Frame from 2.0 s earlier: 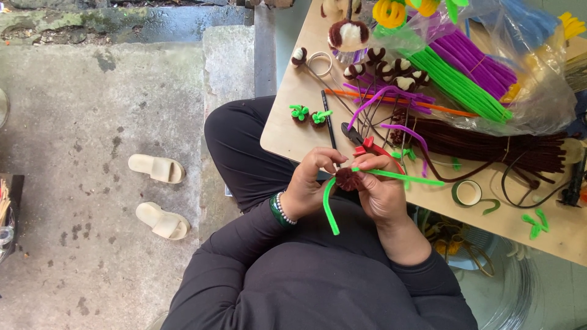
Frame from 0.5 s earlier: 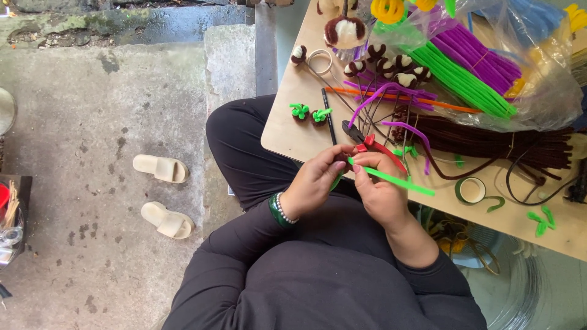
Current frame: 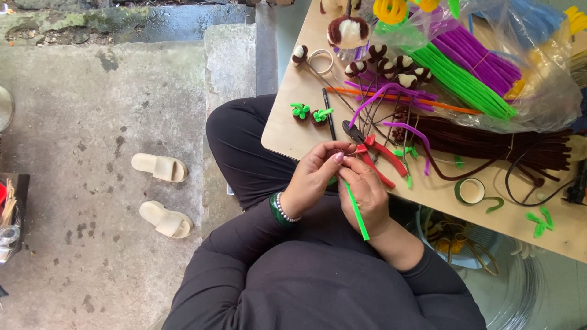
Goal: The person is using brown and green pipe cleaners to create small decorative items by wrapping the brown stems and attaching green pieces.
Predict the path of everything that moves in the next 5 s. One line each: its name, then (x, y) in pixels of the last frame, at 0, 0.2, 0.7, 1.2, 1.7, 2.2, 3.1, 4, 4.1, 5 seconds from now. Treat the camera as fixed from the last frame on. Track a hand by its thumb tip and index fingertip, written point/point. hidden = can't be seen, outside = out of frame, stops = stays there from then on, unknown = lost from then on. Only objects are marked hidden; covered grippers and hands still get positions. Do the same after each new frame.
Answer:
green pipe cleaner: (349, 191) (351, 192) (356, 187) (355, 181) (363, 181) (376, 170) (356, 184) (350, 173) (348, 174) (360, 176)
left hand: (340, 154)/(348, 140) (341, 155)/(344, 142) (340, 153)/(350, 144) (336, 152)/(344, 143) (339, 152)/(348, 142) (350, 169)/(355, 150) (340, 163)/(338, 140) (342, 162)/(346, 146) (341, 162)/(346, 144) (341, 164)/(350, 146)
right hand: (338, 170)/(336, 165) (343, 171)/(341, 166) (348, 172)/(348, 168) (343, 170)/(346, 167) (351, 167)/(355, 168) (358, 165)/(366, 163) (346, 166)/(348, 165) (360, 149)/(359, 147) (357, 154)/(356, 151) (345, 162)/(352, 158)

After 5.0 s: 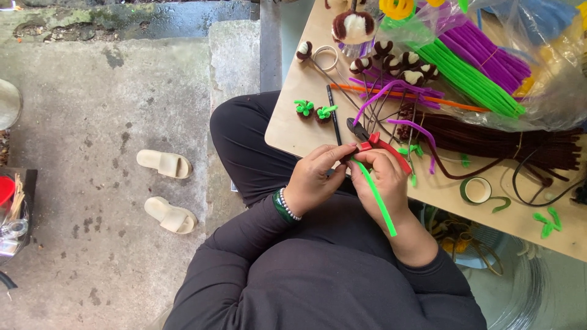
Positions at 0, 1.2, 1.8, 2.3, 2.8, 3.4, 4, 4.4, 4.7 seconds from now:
green pipe cleaner: (365, 174) (380, 179) (358, 185) (349, 175) (356, 176) (363, 188) (279, 175) stops
brown pipe cleaner ball: (349, 159) (361, 161) (355, 160) (354, 157) (358, 161) (353, 171) hidden hidden hidden
left hand: (345, 162)/(355, 145) (359, 174)/(359, 152) (352, 168)/(354, 146) (347, 155)/(351, 143) (350, 162)/(358, 149) (344, 167)/(354, 166) (313, 191)/(320, 188) (273, 198)/(270, 178) (276, 189)/(280, 185)
right hand: (350, 160)/(357, 157) (368, 165)/(370, 164) (354, 170)/(354, 165) (365, 165)/(366, 149) (363, 166)/(366, 152) (364, 171)/(364, 157) (332, 202)/(327, 192) (341, 196)/(334, 186) (339, 198)/(333, 188)

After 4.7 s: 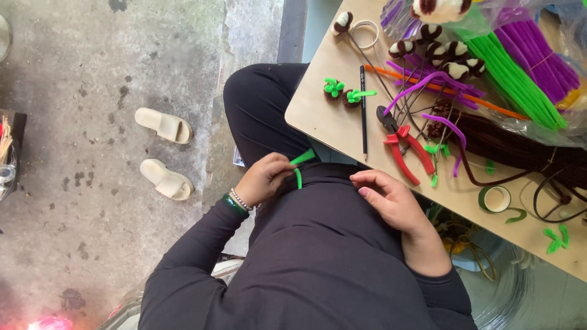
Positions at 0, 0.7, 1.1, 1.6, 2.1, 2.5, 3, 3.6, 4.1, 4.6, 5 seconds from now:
green pipe cleaner: (297, 162) (410, 182) (396, 166) (407, 162) (385, 148) (382, 154) (385, 164) (401, 155) (415, 154) (398, 148) (401, 209)
brown pipe cleaner ball: hidden (407, 159) (403, 149) (411, 145) (404, 154) (403, 158) (403, 162) (406, 151) (401, 158) (393, 163) (394, 185)
left hand: (290, 172)/(295, 168) (401, 167)/(424, 143) (399, 152)/(408, 144) (396, 164)/(425, 144) (408, 152)/(410, 148) (409, 158)/(413, 156) (410, 161)/(415, 162) (408, 161)/(416, 141) (414, 168)/(429, 137) (401, 164)/(411, 150) (405, 164)/(437, 145)
right hand: (360, 190)/(354, 179) (413, 175)/(420, 142) (481, 155)/(414, 145) (410, 154)/(418, 140) (417, 153)/(411, 146) (402, 158)/(407, 147) (398, 162)/(406, 147) (413, 154)/(412, 143) (413, 155)/(408, 147) (411, 155)/(408, 150) (395, 161)/(406, 147)

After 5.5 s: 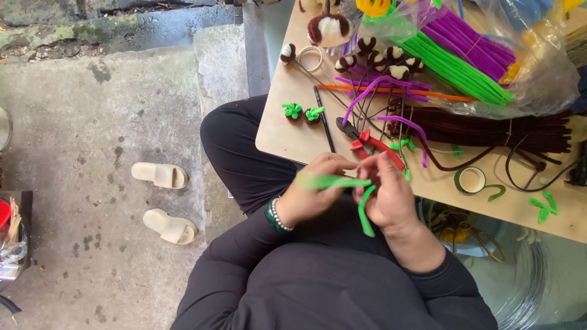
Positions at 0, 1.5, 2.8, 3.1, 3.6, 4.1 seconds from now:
green pipe cleaner: (361, 183) (371, 160) (377, 167) (373, 187) (367, 198) (373, 178)
brown pipe cleaner ball: (361, 185) (351, 166) (351, 171) (351, 173) (344, 175) (349, 178)
left hand: (347, 180)/(356, 165) (356, 174)/(358, 144) (357, 178)/(363, 157) (338, 158)/(357, 144) (355, 189)/(358, 167) (347, 177)/(353, 169)
right hand: (385, 153)/(362, 162) (358, 164)/(366, 156) (356, 166)/(357, 164) (356, 174)/(356, 168) (363, 176)/(352, 172) (351, 172)/(351, 172)

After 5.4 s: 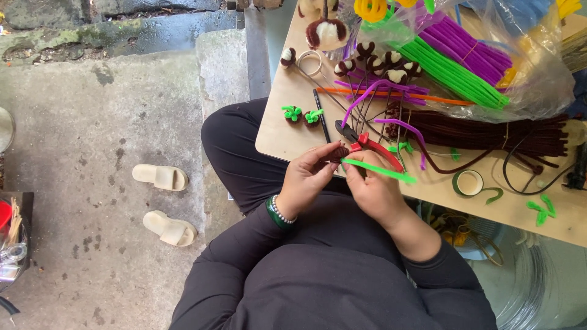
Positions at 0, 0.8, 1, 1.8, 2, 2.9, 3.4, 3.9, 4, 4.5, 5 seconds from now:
green pipe cleaner: (358, 164) (334, 151) (333, 151) (335, 149) (330, 146) (349, 164) (351, 157) (336, 155) (332, 156) (338, 169) (335, 173)
brown pipe cleaner ball: (338, 155) (328, 151) (327, 151) (327, 154) (325, 152) (335, 158) stops
left hand: (338, 164)/(338, 142) (327, 152)/(331, 134) (331, 159)/(329, 134) (333, 155)/(333, 137) (330, 152)/(329, 134) (342, 162)/(338, 153) (338, 163)/(338, 156) (336, 160)/(333, 151) (335, 158)/(331, 149) (341, 167)/(335, 147) (337, 164)/(335, 145)
right hand: (346, 161)/(347, 158) (344, 179)/(342, 168) (346, 177)/(340, 171) (334, 183)/(332, 183) (320, 194)/(321, 198) (361, 166)/(359, 174) (353, 155)/(355, 153) (333, 163)/(334, 159) (332, 166)/(329, 161) (345, 163)/(342, 159) (336, 173)/(335, 160)

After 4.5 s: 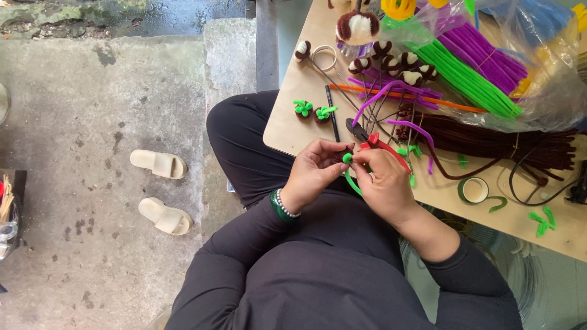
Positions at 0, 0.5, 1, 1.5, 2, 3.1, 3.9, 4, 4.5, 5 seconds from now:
green pipe cleaner: (348, 167) (344, 170) (348, 193) (344, 198) (340, 187) (352, 176) (349, 186) (349, 184) (342, 182) (352, 186)
brown pipe cleaner ball: (343, 158) (341, 157) (346, 174) (342, 171) (337, 163) (345, 154) (345, 169) stops
left hand: (350, 165)/(345, 144) (346, 161)/(346, 142) (355, 178)/(361, 164) (352, 180)/(350, 163) (345, 165)/(342, 153) (356, 165)/(346, 137) (353, 178)/(356, 161) (353, 175)/(354, 157) (350, 164)/(354, 152) (354, 176)/(359, 158)
right hand: (354, 161)/(353, 157) (345, 170)/(346, 157) (357, 177)/(352, 171) (348, 186)/(353, 175) (349, 166)/(359, 163) (345, 182)/(355, 172) (360, 166)/(351, 165) (357, 170)/(358, 167) (353, 170)/(360, 166) (351, 168)/(357, 163)

